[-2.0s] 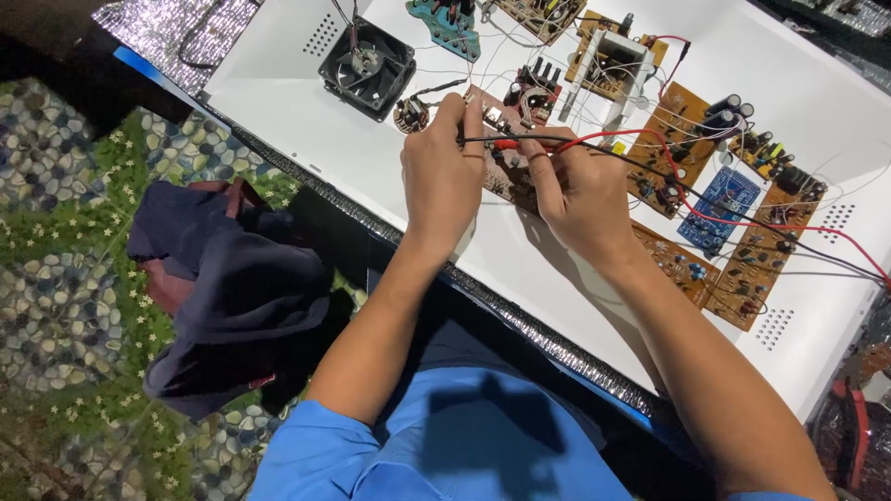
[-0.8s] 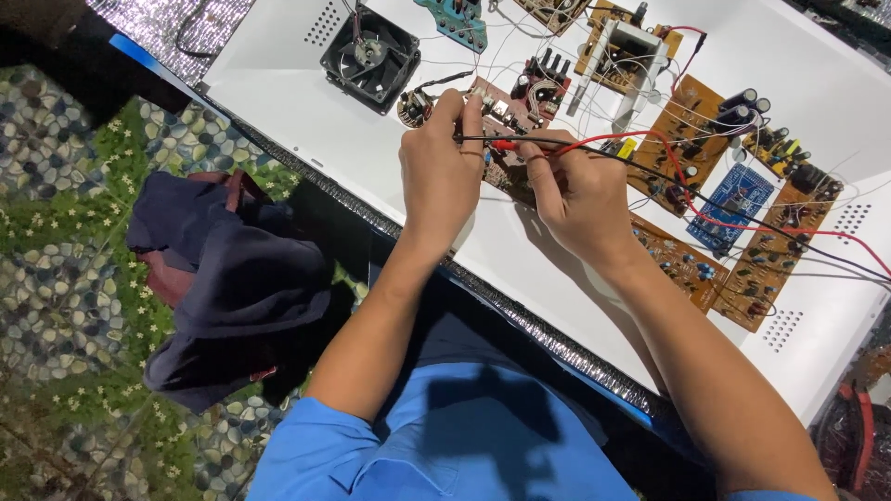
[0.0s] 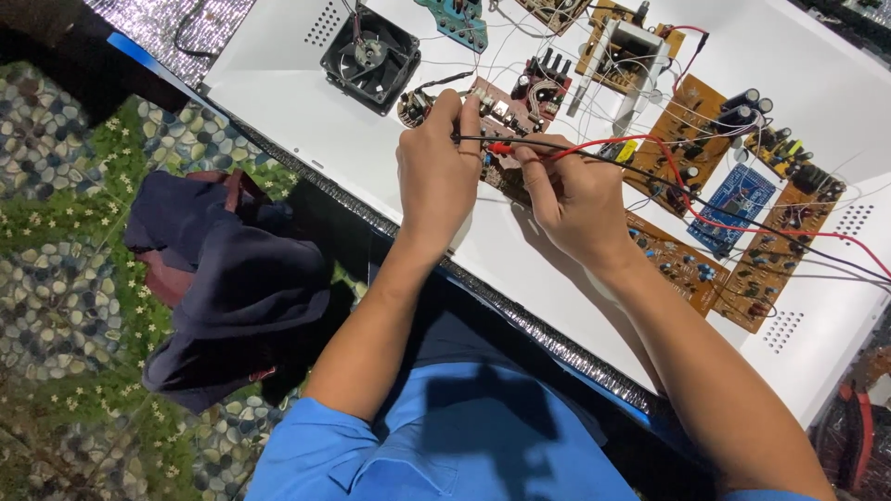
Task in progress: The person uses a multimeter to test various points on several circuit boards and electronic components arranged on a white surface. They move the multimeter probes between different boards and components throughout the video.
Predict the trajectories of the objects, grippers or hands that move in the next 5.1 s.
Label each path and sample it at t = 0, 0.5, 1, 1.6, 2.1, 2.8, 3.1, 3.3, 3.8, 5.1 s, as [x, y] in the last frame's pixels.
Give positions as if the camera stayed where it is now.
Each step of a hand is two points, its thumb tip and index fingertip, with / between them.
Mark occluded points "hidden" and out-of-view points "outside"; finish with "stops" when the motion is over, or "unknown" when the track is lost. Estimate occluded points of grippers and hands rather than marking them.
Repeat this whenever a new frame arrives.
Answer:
black multimeter probe: [455, 136] [447, 139] [448, 136] [448, 138] [452, 142] [454, 156] stops
left hand: [470, 102]/[463, 133] [458, 101]/[451, 126] [460, 101]/[456, 128] [459, 103]/[454, 131] [468, 105]/[458, 140] [469, 117]/[466, 163] [470, 115]/[467, 161] [469, 114]/[467, 159] [470, 111]/[467, 158] [465, 110]/[462, 153]
right hand: [525, 155]/[522, 142] [525, 157]/[523, 138] [519, 157]/[516, 139] [517, 157]/[509, 137] [532, 152]/[520, 136] [544, 151]/[538, 155] [539, 147]/[534, 154] [538, 145]/[538, 160] [533, 147]/[528, 154] [522, 151]/[516, 157]

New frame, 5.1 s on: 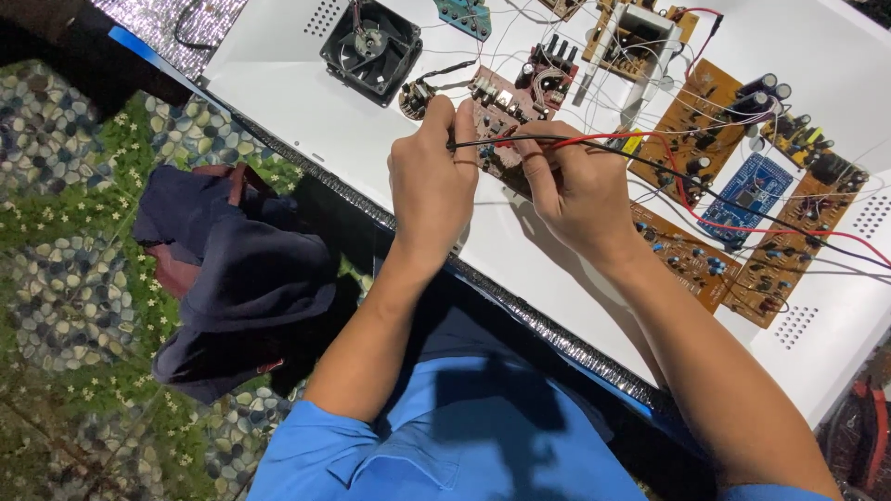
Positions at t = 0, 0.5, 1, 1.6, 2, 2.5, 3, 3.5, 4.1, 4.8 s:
red multimeter probe: [526, 142] [521, 143] [524, 142] [541, 135] [569, 139] [583, 146] [583, 137] [598, 139] [635, 117] [625, 125]
black multimeter probe: [451, 143] [449, 145] [450, 144] [457, 151] [472, 142] [478, 130] [481, 129] [498, 124] [532, 82] [516, 79]
left hand: [465, 101]/[462, 146] [463, 105]/[463, 149] [464, 105]/[461, 150] [475, 109]/[474, 155] [492, 108]/[484, 139] [496, 102]/[488, 132] [497, 100]/[496, 125] [514, 99]/[511, 121] [550, 50]/[538, 86] [540, 44]/[523, 89]
right hand: [524, 142]/[518, 148] [518, 145]/[510, 139] [523, 145]/[514, 134] [542, 137]/[533, 130] [565, 141]/[566, 130] [580, 147]/[572, 145] [583, 140]/[582, 160] [597, 143]/[593, 136] [644, 119]/[632, 120] [628, 126]/[615, 119]

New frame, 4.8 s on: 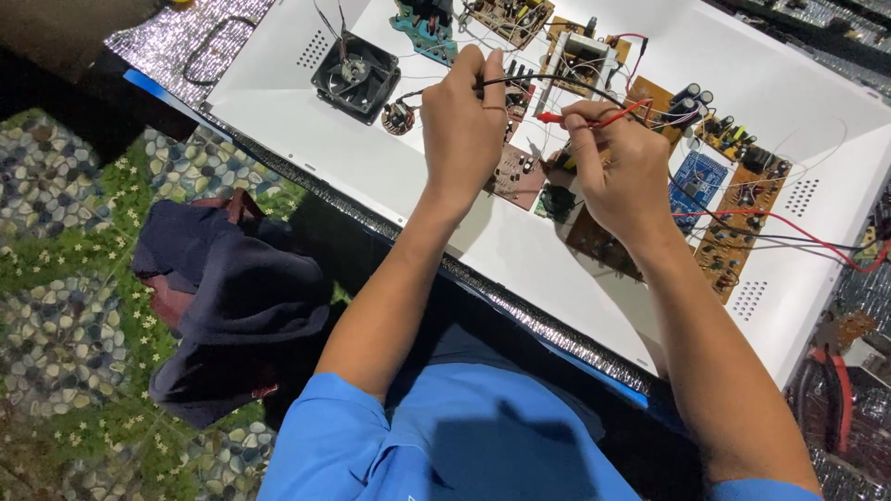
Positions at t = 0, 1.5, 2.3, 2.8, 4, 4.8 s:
red multimeter probe: [572, 120] [813, 139] [788, 165] [787, 196] [766, 38] [696, 66]
black multimeter probe: [479, 86] [555, 133] [606, 173] [559, 151] [652, 30] [630, 37]
left hand: [496, 56]/[486, 94] [591, 110]/[567, 150] [631, 136]/[590, 179] [603, 120]/[573, 168] [653, 39]/[651, 54] [644, 43]/[639, 37]
right hand: [574, 120]/[565, 116] [855, 118]/[830, 122] [810, 159]/[799, 157] [807, 188]/[800, 187] [781, 28]/[762, 32] [710, 54]/[700, 66]

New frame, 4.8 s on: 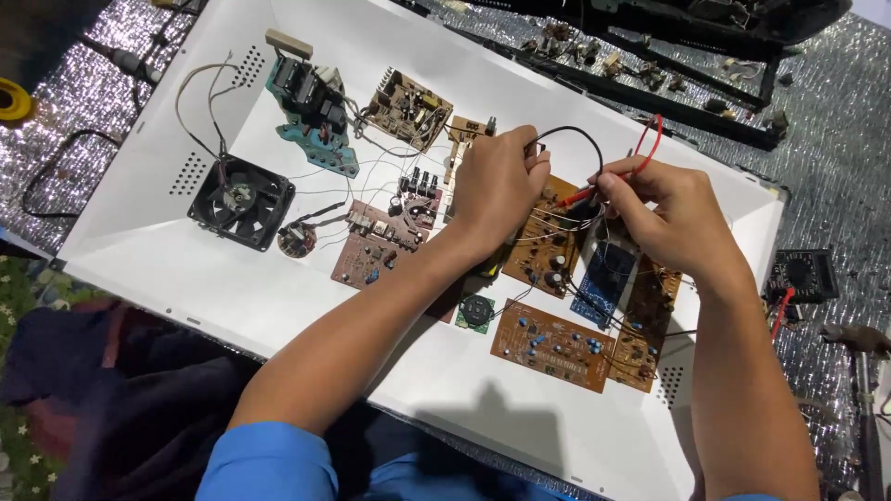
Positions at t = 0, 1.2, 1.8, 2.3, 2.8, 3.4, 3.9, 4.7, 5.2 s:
red multimeter probe: [593, 189] [595, 189] [602, 188] [610, 188] stops
black multimeter probe: [529, 150] [542, 154] [550, 162] [550, 166] [553, 156] [564, 161] [554, 158] [555, 159] [565, 159]
left hand: [543, 158]/[538, 150] [551, 163]/[543, 173] [557, 171]/[549, 166] [597, 162]/[566, 191] [578, 144]/[560, 184] [575, 146]/[557, 178] [562, 146]/[549, 180] [562, 147]/[548, 183] [573, 153]/[559, 184]
right hand: [603, 181]/[597, 188] [610, 182]/[598, 177] [611, 184]/[603, 178] [617, 184]/[606, 179] [623, 181]/[612, 173] [618, 186]/[612, 177] stops

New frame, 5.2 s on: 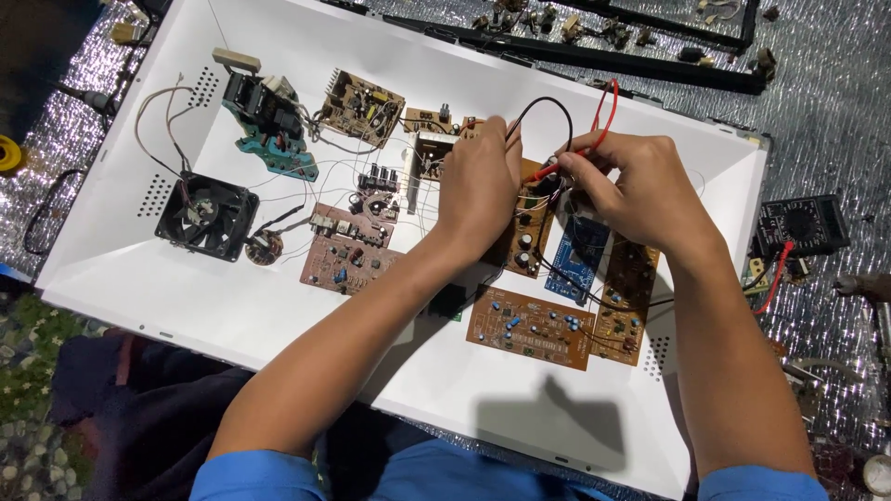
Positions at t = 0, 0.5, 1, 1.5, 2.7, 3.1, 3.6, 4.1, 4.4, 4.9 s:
left hand: [514, 127]/[509, 161] [517, 137]/[510, 166] [520, 133]/[512, 166] [522, 133]/[512, 163] [495, 134]/[491, 164] [505, 134]/[499, 165] [510, 138]/[498, 170] stops
right hand: [563, 157]/[561, 148] [561, 158]/[560, 152] [566, 159]/[565, 155] [564, 155]/[561, 149] [553, 162]/[547, 159] stops

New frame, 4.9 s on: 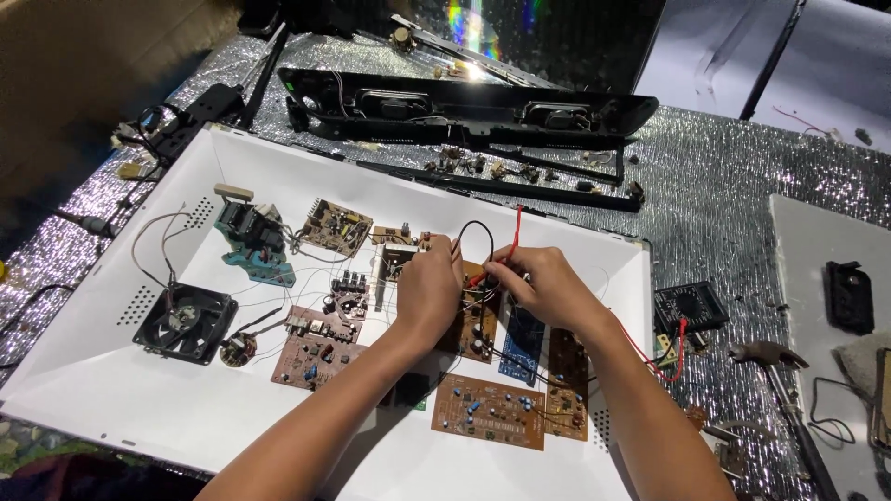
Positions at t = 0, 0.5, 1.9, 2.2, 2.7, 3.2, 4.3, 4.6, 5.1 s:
black multimeter probe: [455, 249] [451, 247] [441, 255] [441, 258] [441, 250] [441, 249] [447, 267] [445, 268] [455, 278]
left hand: [461, 247]/[450, 271] [454, 248]/[447, 274] [447, 265]/[440, 272] [446, 265]/[441, 273] [442, 256]/[438, 268] [443, 255]/[440, 270] [453, 268]/[448, 289] [450, 270]/[444, 291] [458, 285]/[457, 288]

